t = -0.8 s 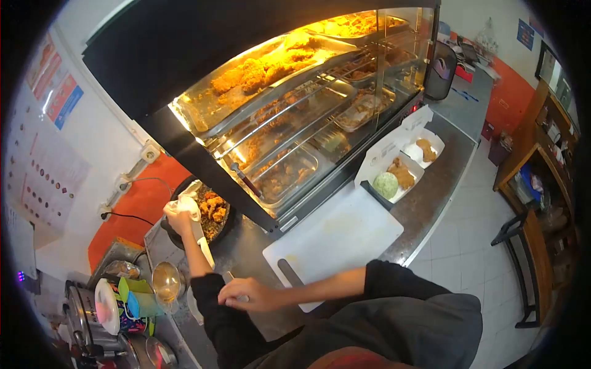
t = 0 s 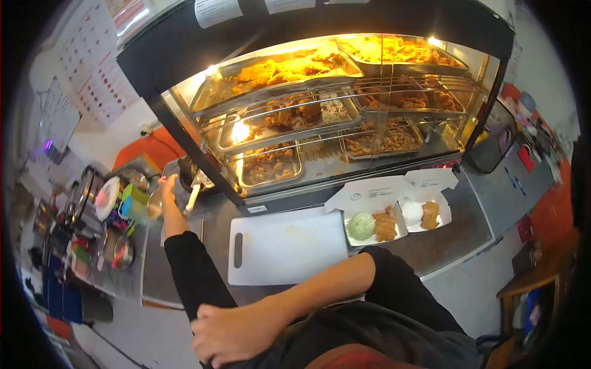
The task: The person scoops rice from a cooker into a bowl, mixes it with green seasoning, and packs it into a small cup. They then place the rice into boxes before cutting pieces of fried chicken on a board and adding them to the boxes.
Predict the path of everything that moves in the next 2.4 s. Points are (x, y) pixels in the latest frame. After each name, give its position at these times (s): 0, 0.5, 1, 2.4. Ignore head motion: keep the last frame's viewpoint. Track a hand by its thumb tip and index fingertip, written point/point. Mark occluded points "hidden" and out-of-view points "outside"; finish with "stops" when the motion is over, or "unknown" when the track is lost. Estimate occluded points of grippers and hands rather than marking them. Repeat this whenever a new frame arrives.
left hand: (174, 170)/(165, 173) (237, 28)/(196, 19) (290, 88)/(271, 77) (357, 220)/(354, 223)
right hand: (223, 367)/(215, 357) (315, 294)/(310, 302) (445, 224)/(441, 225) (460, 211)/(459, 212)

